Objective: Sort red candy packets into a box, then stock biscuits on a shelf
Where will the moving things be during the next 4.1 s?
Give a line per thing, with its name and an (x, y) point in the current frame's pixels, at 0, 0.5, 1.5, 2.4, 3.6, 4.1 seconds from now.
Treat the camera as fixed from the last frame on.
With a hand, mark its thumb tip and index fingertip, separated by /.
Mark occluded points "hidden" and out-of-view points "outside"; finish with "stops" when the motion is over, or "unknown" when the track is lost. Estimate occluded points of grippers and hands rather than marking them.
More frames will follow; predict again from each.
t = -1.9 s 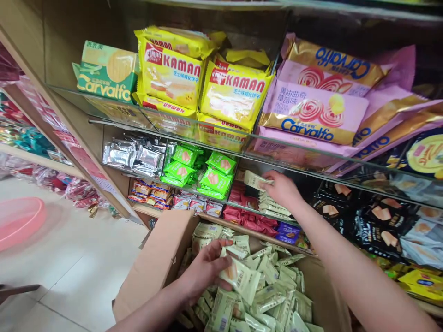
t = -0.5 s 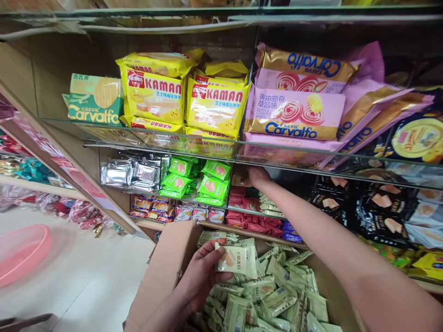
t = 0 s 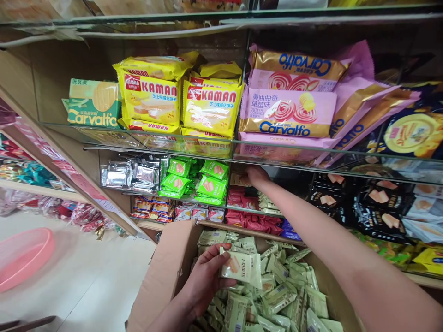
pale green biscuit packet: (242, 267) (238, 245) (274, 222) (235, 182) (235, 182) (243, 184)
left hand: (229, 254)/(230, 247) (229, 241)/(225, 228) (250, 255)/(245, 246) (249, 291)/(245, 290) (251, 296)/(248, 295) (254, 301)/(249, 299)
right hand: (243, 179)/(244, 177) (250, 192)/(252, 191) (268, 222)/(263, 212) (241, 185)/(239, 179) (240, 184)/(236, 172) (238, 192)/(243, 189)

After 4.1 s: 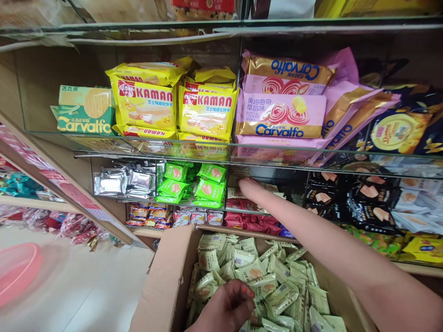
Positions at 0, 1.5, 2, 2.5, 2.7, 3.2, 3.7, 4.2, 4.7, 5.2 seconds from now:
pale green biscuit packet: hidden hidden hidden (265, 181) (265, 215) (279, 265) (266, 263) (269, 267) (255, 186) (237, 186)
pale green biscuit packet: hidden hidden hidden hidden hidden hidden hidden hidden (241, 263) (237, 277)
left hand: (258, 304)/(253, 303) (262, 318)/(258, 314) (265, 321)/(262, 318) (261, 306)/(259, 303) (247, 266)/(241, 238) (267, 258)/(261, 247) (254, 244)/(258, 247) (249, 243)/(259, 247) (239, 260)/(232, 246) (238, 275)/(234, 263)
right hand: (236, 194)/(240, 191) (245, 183)/(243, 174) (258, 187)/(260, 186) (273, 186)/(265, 180) (271, 216)/(261, 205) (292, 249)/(283, 250) (283, 261)/(282, 258) (284, 267)/(285, 264) (263, 187)/(263, 182) (244, 188)/(245, 181)

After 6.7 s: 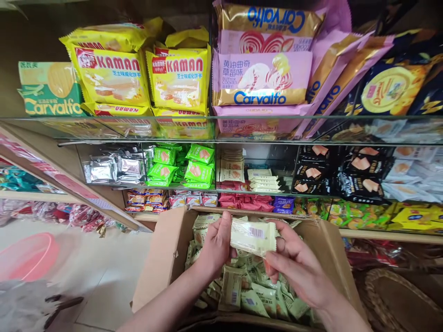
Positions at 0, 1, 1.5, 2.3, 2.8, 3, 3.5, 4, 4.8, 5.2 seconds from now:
pale green biscuit packet: (253, 236) (244, 234) (229, 174) (230, 178) (230, 181) (227, 174) (227, 167) (228, 166) (230, 170) (230, 170)
left hand: (231, 213)/(237, 237) (239, 231)/(243, 222) (231, 251)/(230, 241) (232, 254)/(234, 255) stops
right hand: (267, 249)/(261, 224) (254, 241)/(253, 231) (234, 175)/(234, 171) (236, 184)/(238, 178) (235, 190)/(237, 178) (235, 181)/(235, 172) (233, 175)/(236, 160) (233, 177)/(236, 160) (251, 188)/(251, 168) (256, 189)/(252, 169)

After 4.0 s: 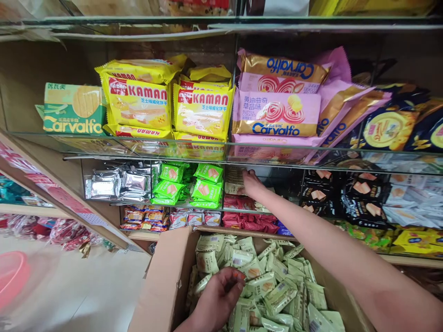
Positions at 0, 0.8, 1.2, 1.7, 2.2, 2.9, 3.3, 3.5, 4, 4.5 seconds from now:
stack of pale green biscuit packets: (268, 204) (268, 204) (268, 204) (267, 199) (262, 197) (277, 272) (270, 267) (266, 278) (249, 299) (242, 299)
pale green biscuit packet: hidden hidden hidden hidden hidden hidden hidden hidden (265, 259) (278, 265)
left hand: (246, 284)/(245, 285) (246, 283)/(244, 284) (246, 284)/(244, 285) (245, 282)/(243, 283) (246, 287)/(246, 286) (290, 292)/(246, 223) (284, 285)/(237, 230) (281, 292)/(246, 236) (249, 305)/(270, 283) (247, 314)/(260, 269)
right hand: (239, 194)/(242, 177) (260, 208)/(257, 186) (265, 209)/(258, 186) (269, 211)/(254, 190) (269, 210)/(253, 190) (290, 248)/(270, 223) (291, 259)/(284, 248) (280, 260)/(277, 268) (278, 249)/(271, 251) (282, 266)/(279, 257)

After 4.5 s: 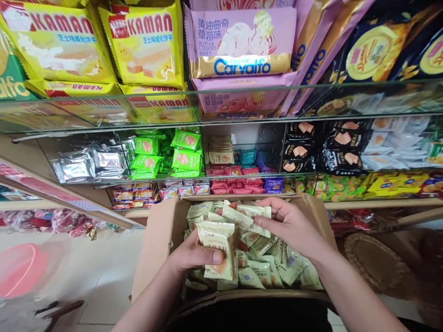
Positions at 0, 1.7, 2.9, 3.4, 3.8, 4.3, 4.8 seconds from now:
stack of pale green biscuit packets: (218, 249) (210, 254) hidden hidden (215, 249) (210, 249) (207, 247)
pale green biscuit packet: (253, 219) (251, 164) hidden hidden (249, 145) (229, 187) (244, 162)
left hand: (220, 259)/(237, 225) (214, 256)/(225, 243) unknown
right hand: (256, 219)/(255, 212) (258, 162)/(252, 163) unknown

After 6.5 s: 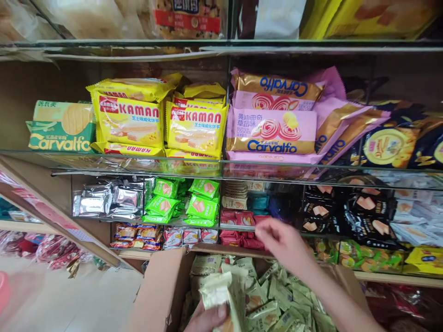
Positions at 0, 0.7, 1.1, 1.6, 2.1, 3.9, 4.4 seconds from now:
stack of pale green biscuit packets: hidden (242, 302) (235, 319) outside outside hidden hidden
pale green biscuit packet: hidden (283, 261) (265, 273) (279, 302) (274, 301) (254, 187) (253, 186)
right hand: (257, 227)/(255, 228) (296, 262)/(286, 258) (283, 321)/(265, 306) (282, 285)/(277, 283) (273, 290)/(267, 286) (256, 190)/(258, 185) (254, 193)/(257, 187)

